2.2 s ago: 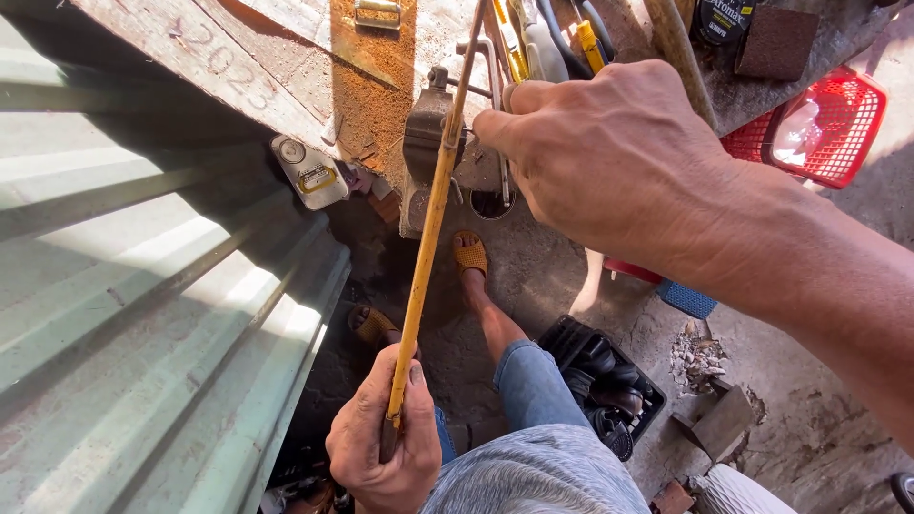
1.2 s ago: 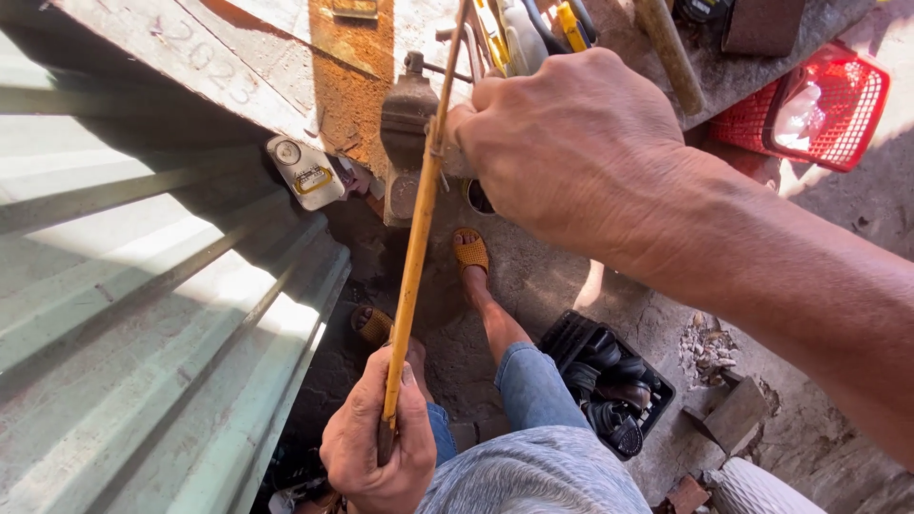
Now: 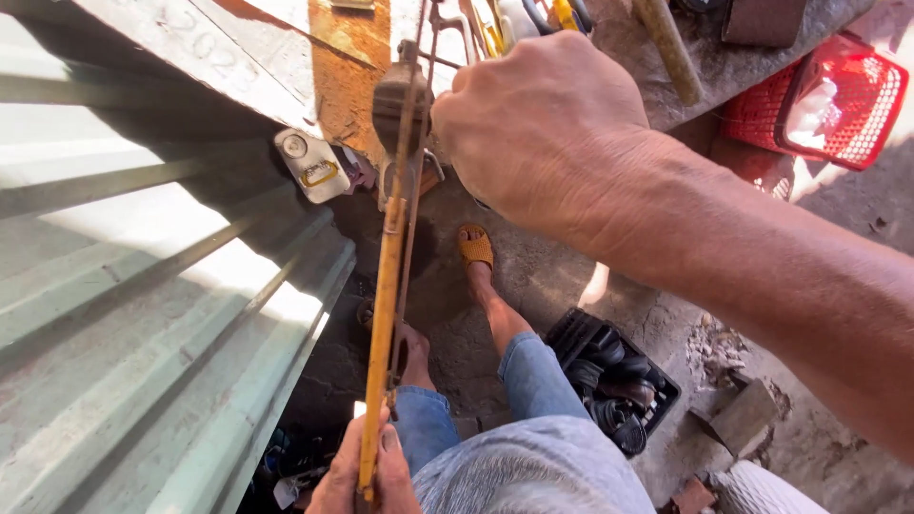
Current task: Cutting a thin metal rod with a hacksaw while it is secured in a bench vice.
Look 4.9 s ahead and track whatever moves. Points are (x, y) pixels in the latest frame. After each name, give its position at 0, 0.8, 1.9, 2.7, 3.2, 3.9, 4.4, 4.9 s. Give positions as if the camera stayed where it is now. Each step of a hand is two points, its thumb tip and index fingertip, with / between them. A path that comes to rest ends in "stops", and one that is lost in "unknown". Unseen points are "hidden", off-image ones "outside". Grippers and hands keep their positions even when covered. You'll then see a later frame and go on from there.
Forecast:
yellow hacksaw: (388, 264) (402, 176) (397, 195) (388, 193) (292, 147) (107, 56) outside outside
thin metal rod: hidden (443, 113) hidden hidden (629, 172) (574, 56) (444, 57) (435, 99)
left hand: (384, 424)/(371, 406) (388, 352)/(372, 328) (391, 377)/(372, 352) (372, 386)/(355, 366) unknown
right hand: (479, 124)/(512, 152) (508, 123)/(509, 147) (511, 120)/(520, 151) (495, 96)/(482, 102) (662, 205)/(627, 204) (607, 100)/(585, 84) (469, 89)/(457, 71) (464, 128)/(451, 104)

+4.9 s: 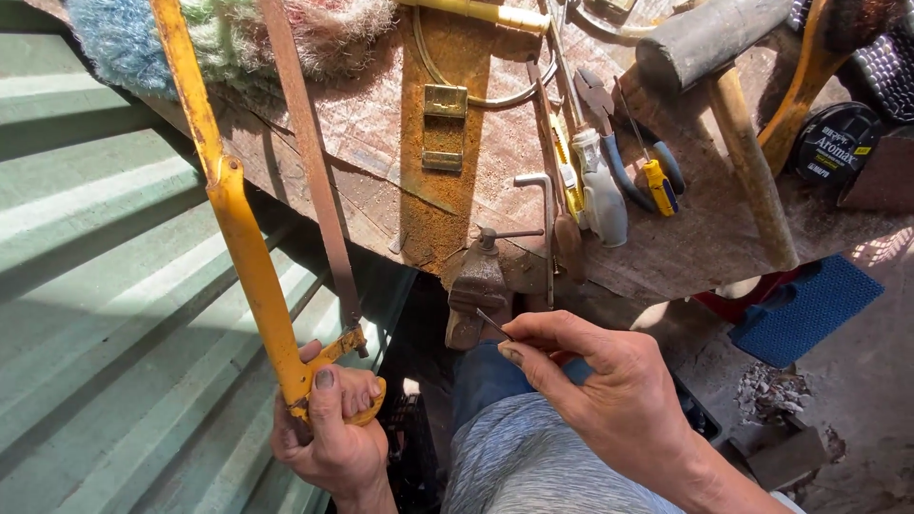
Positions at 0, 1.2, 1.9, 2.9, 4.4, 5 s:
yellow hacksaw: (236, 214) (423, 365) (444, 345) (470, 341) (412, 340) (439, 364)
left hand: (326, 373)/(318, 343) (458, 507)/(451, 482) (439, 482)/(425, 457) (444, 481)/(432, 458) (436, 470)/(441, 450) (428, 502)/(417, 482)
right hand: (513, 360)/(505, 330) (544, 334)/(516, 307) (534, 337)/(521, 291) (552, 339)/(529, 318) (530, 330)/(552, 340) (549, 332)/(547, 330)

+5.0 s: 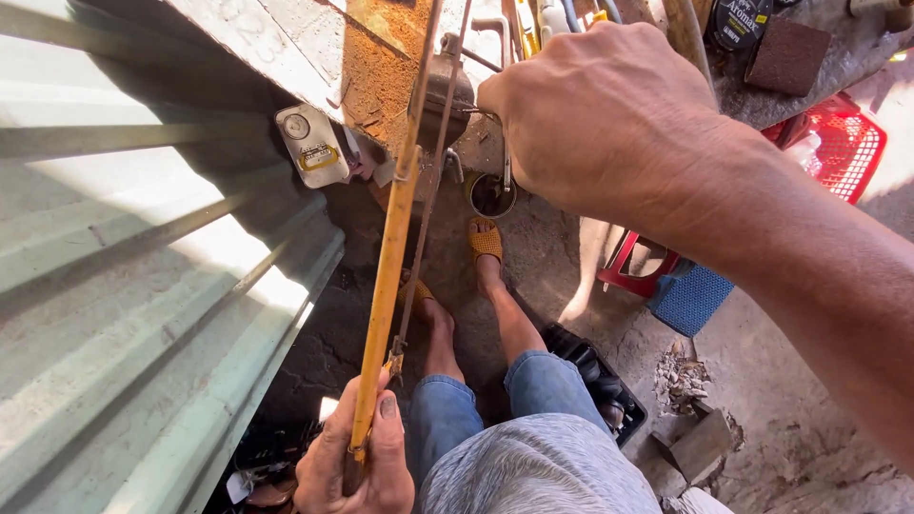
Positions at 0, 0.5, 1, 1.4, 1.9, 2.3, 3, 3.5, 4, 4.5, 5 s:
yellow hacksaw: (397, 221) (405, 262) (407, 283) (421, 275) (392, 255) (386, 197) (422, 195) (403, 237) (386, 287) (341, 240) (430, 126)
left hand: (384, 399)/(370, 374) (385, 431)/(376, 407) (390, 472)/(383, 434) (391, 455)/(385, 434) (392, 448)/(380, 416) (391, 388)/(374, 360) (409, 385)/(389, 361) (402, 413)/(391, 387) (392, 465)/(374, 430) (372, 428)/(362, 398) (404, 319)/(386, 288)
right hand: (538, 110)/(528, 137) (541, 123)/(534, 137) (545, 123)/(523, 131) (529, 108)/(524, 132) (525, 100)/(524, 132) (540, 106)/(527, 131) (548, 107)/(512, 132) (543, 85)/(486, 112) (548, 97)/(480, 121) (525, 97)/(518, 140) (515, 104)/(537, 135)

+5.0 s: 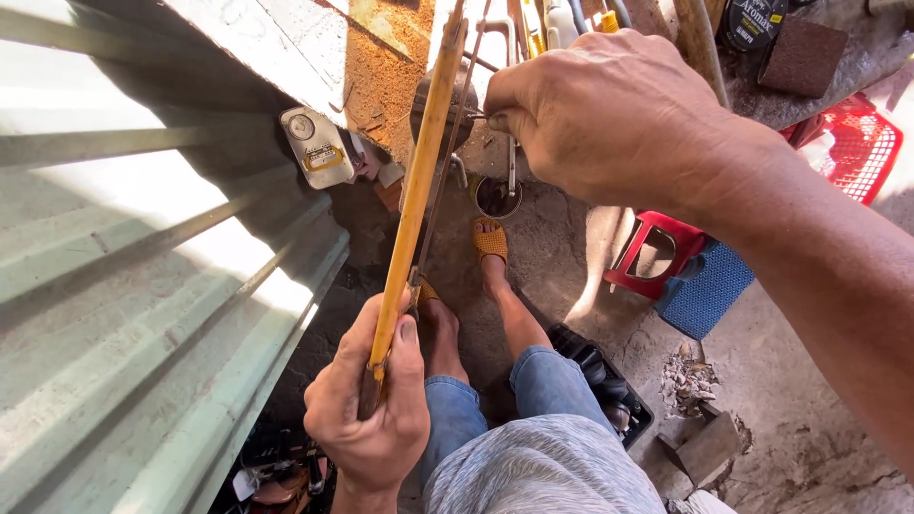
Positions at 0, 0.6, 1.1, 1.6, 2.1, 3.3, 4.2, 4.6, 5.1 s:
yellow hacksaw: (431, 128) (461, 63) (439, 147) (399, 204) (338, 212) (374, 217) (476, 93) (392, 161) (440, 152)
left hand: (405, 325)/(387, 294) (428, 263)/(413, 230) (416, 337)/(395, 306) (382, 392)/(364, 366) (346, 383)/(358, 415) (394, 389)/(396, 383) (456, 301)/(444, 279) (403, 360)/(383, 337) (406, 350)/(385, 324)
right hand: (519, 106)/(541, 138) (519, 109)/(524, 131) (529, 114)/(501, 129) (502, 115)/(484, 120) (502, 123)/(480, 132) (511, 115)/(489, 89) (570, 85)/(581, 126) (511, 116)/(499, 111) (505, 114)/(509, 124)

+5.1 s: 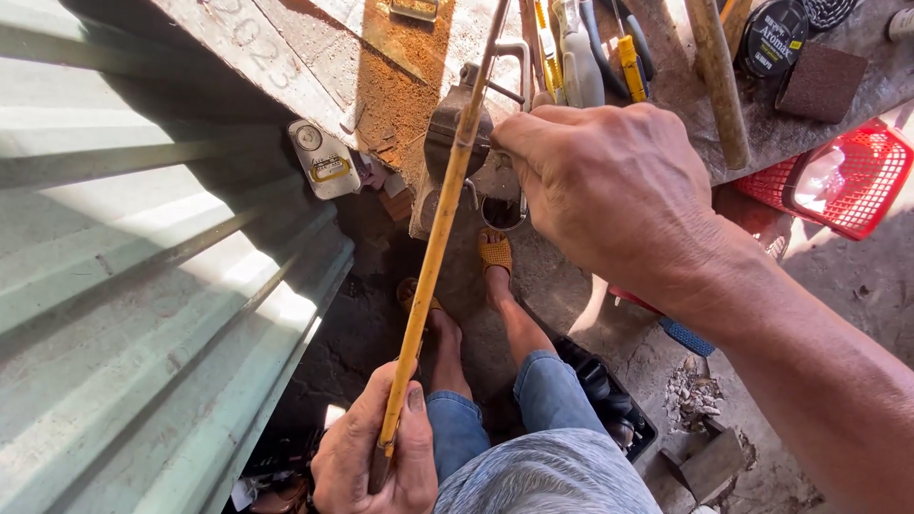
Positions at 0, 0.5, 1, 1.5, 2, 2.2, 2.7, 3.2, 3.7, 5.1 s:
yellow hacksaw: (453, 186) (464, 188) (455, 193) (430, 246) (444, 224) (457, 233) (444, 231) (432, 223) (423, 200) (421, 242)
left hand: (414, 389)/(394, 362) (426, 390)/(404, 363) (428, 396)/(414, 368) (420, 423)/(408, 403) (421, 413)/(407, 392) (419, 418)/(405, 397) (409, 416)/(393, 391) (398, 421)/(387, 393) (386, 407)/(381, 382) (402, 433)/(393, 405)
right hand: (520, 150)/(525, 160) (515, 145)/(545, 176) (525, 144)/(539, 177) (514, 142)/(533, 187) (524, 146)/(529, 167) (520, 173)/(505, 144) (539, 167)/(510, 137) (539, 182)/(499, 151) (539, 162)/(502, 141) (561, 161)/(546, 174)

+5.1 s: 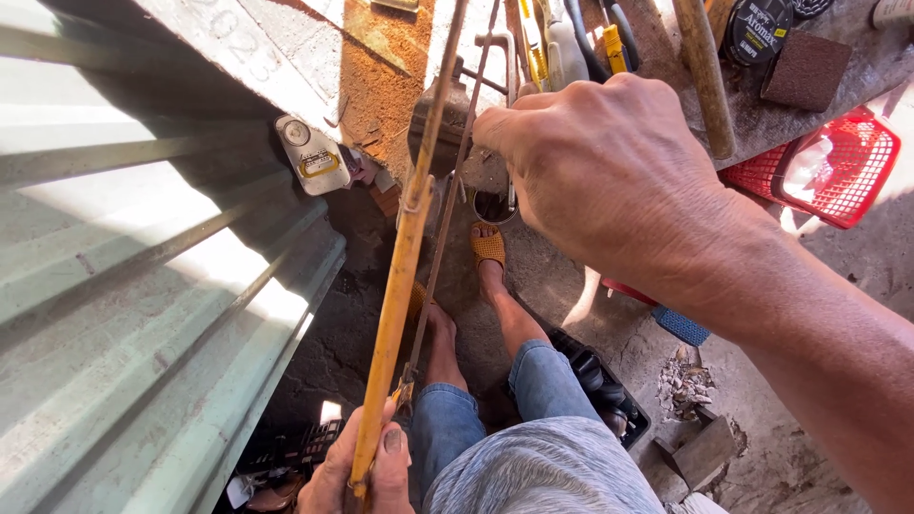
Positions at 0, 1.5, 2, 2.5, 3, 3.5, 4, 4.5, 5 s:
yellow hacksaw: (408, 236) (391, 241) (454, 172) (464, 126) (373, 241) (433, 220) (432, 240) (395, 268) (388, 269)
left hand: (392, 427)/(383, 400) (386, 425)/(365, 400) (418, 365)/(403, 337) (430, 333)/(416, 302) (377, 427)/(369, 404) (400, 412)/(387, 389) (390, 434)/(375, 407) (368, 463)/(356, 434) (362, 452)/(352, 426)
right hand: (546, 153)/(531, 166) (519, 135)/(498, 135) (526, 146)/(528, 164) (527, 143)/(516, 158) (518, 130)/(507, 158) (526, 137)/(519, 168) (503, 131)/(498, 147) (517, 120)/(531, 173) (505, 146)/(490, 136)

